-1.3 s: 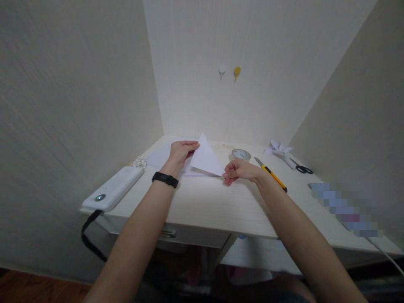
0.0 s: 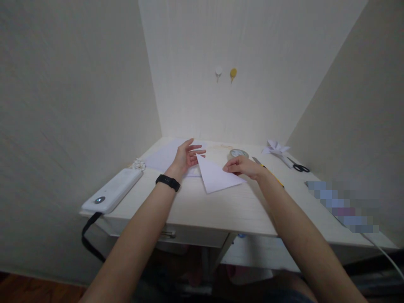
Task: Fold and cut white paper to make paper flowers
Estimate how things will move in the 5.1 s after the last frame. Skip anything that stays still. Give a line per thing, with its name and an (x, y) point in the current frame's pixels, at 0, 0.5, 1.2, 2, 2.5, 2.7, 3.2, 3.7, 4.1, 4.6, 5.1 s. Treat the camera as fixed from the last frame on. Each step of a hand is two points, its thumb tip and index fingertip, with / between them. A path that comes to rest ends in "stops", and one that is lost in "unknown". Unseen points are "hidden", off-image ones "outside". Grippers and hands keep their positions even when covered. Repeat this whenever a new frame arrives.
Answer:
folded white paper triangle: (216, 177) (220, 199) (219, 203) (227, 191) (234, 182) (238, 183) (265, 170) (239, 186) (237, 171) (234, 174) (238, 195)
left hand: (195, 140)/(202, 148) (220, 188)/(215, 189) (221, 194)/(217, 195) (227, 184)/(219, 187) (228, 176)/(224, 181) (227, 178)/(224, 182) (224, 182)/(223, 185) (235, 181)/(228, 185) (232, 169)/(227, 174) (233, 174)/(226, 178) (232, 197)/(221, 200)
right hand: (224, 171)/(224, 172) (227, 187)/(224, 188) (226, 191)/(222, 192) (252, 168)/(247, 169) (241, 160)/(245, 164) (246, 159)/(250, 163) (270, 151)/(277, 154) (246, 157)/(249, 161) (250, 160)/(251, 161) (240, 170)/(242, 171) (237, 176)/(240, 181)

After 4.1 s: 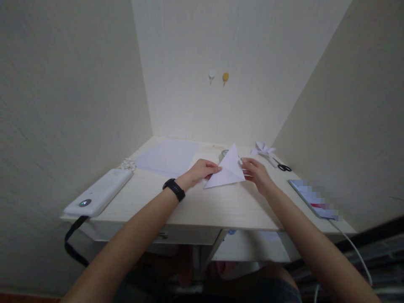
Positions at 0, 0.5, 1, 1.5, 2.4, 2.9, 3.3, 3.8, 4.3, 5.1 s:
folded white paper triangle: (229, 171) (226, 174) (229, 193) (223, 195) (222, 194) (221, 191) (218, 192) (219, 190) (214, 188) (214, 188)
yellow utility knife: (264, 178) (264, 178) (264, 178) (264, 178) (261, 176) (253, 194) (253, 199) (253, 204) (252, 202) (251, 201)
left hand: (224, 169)/(219, 174) (224, 173)/(218, 177) (224, 195)/(213, 199) (222, 201)/(218, 178) (221, 201)/(221, 177) (219, 194)/(217, 181) (218, 192)/(214, 187) (218, 193)/(212, 184) (220, 193)/(210, 184) (219, 193)/(212, 180)
right hand: (240, 160)/(241, 161) (232, 170)/(233, 171) (228, 176)/(231, 180) (239, 170)/(238, 169) (263, 180)/(260, 172) (256, 194)/(247, 187) (256, 198)/(246, 192) (253, 201)/(244, 195) (238, 197)/(235, 190) (237, 194)/(232, 193)

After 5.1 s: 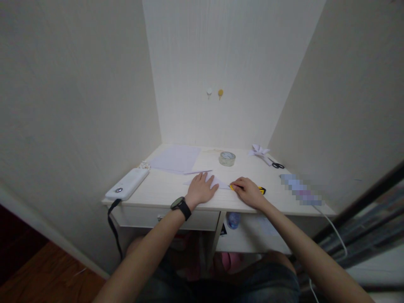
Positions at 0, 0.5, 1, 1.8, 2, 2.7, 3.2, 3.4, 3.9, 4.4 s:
folded white paper triangle: (215, 183) (216, 183) (216, 184) (216, 184) (217, 184) (221, 188) (224, 175) (224, 174) (224, 181) (222, 187)
yellow utility knife: (243, 189) (243, 188) (242, 188) (241, 185) (240, 186) (257, 184) (259, 186) (263, 188) (266, 189) (266, 189)
right hand: (234, 186)/(230, 186) (233, 186)/(229, 186) (233, 186)/(228, 186) (234, 186)/(228, 187) (235, 186)/(230, 188) (251, 181)/(246, 181) (249, 179)/(248, 180) (247, 175)/(245, 171) (228, 179)/(235, 183) (225, 179)/(223, 177)

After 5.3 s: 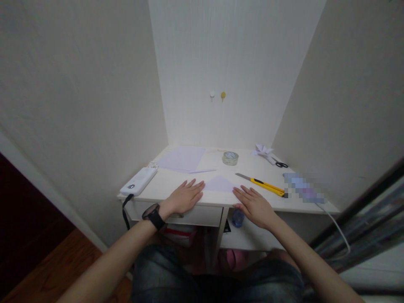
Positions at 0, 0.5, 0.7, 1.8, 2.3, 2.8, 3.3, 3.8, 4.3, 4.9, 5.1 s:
folded white paper triangle: (219, 185) (226, 185) stops
yellow utility knife: (264, 186) (264, 186) (264, 186) (260, 182) (256, 184) (253, 187) (250, 187) (251, 189) (251, 189) (252, 188) (248, 187)
left hand: (202, 195)/(205, 185) (201, 195)/(203, 185) (217, 195)/(220, 184) (227, 192)/(224, 176) (227, 191)/(223, 176) (225, 188)/(221, 181) (225, 186)/(225, 178) (226, 187)/(224, 178) (223, 185)/(224, 178) stops
right hand: (236, 204)/(232, 191) (248, 205)/(245, 192) (247, 204)/(243, 192) (255, 182)/(256, 181) (253, 184)/(250, 182) (250, 188)/(246, 186) (246, 188)/(241, 186) (247, 190)/(242, 187) (243, 189)/(238, 187) stops

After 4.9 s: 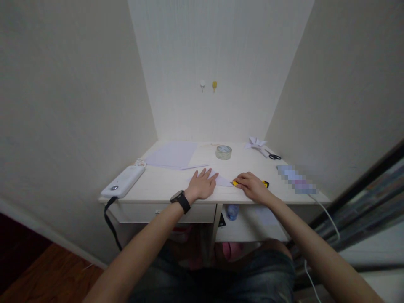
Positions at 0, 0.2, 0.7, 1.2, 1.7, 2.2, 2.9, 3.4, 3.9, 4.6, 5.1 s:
folded white paper triangle: (219, 180) (218, 181) (217, 180) (213, 180) (218, 180) (212, 163) (210, 167) (211, 168) (220, 176) (222, 166) (218, 172)
yellow utility knife: (246, 183) (241, 182) (254, 181) (255, 178) (255, 183) stops
left hand: (215, 181)/(217, 174) (215, 181)/(218, 174) (217, 183)/(214, 173) (217, 184)/(209, 169) (216, 186)/(213, 169) (212, 176)/(205, 158) (211, 176)/(210, 167) (210, 175)/(209, 174) (210, 175)/(208, 175) (208, 171)/(207, 177) (203, 167)/(202, 172)
right hand: (237, 184)/(231, 183) (238, 183)/(231, 182) (250, 181)/(244, 180) (247, 172)/(245, 171) (216, 174)/(218, 175) (220, 167)/(218, 167) (217, 171)/(217, 172) (217, 172)/(218, 173) (226, 166)/(225, 168) (241, 159)/(245, 161) (235, 173)/(238, 169)

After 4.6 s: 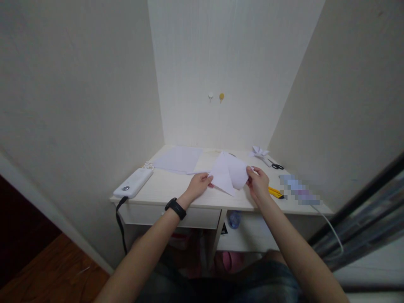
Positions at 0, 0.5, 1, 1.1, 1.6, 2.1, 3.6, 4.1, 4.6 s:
folded white paper triangle: (228, 173) (225, 178) (224, 180) (224, 179) (224, 187) (223, 174) (220, 185) stops
left hand: (214, 177)/(213, 183) (209, 173)/(208, 177) (208, 177)/(207, 175) (209, 179)/(208, 174) (203, 180)/(207, 177) (206, 177)/(204, 181) (203, 200)/(205, 188) (197, 199)/(199, 189) (219, 182)/(214, 171)
right hand: (246, 167)/(250, 169) (240, 180)/(242, 176) (237, 184)/(234, 177) (237, 185)/(234, 177) (241, 190)/(237, 180) (235, 182)/(236, 186) (235, 207)/(232, 192) (236, 206)/(235, 192) (235, 202)/(233, 191)

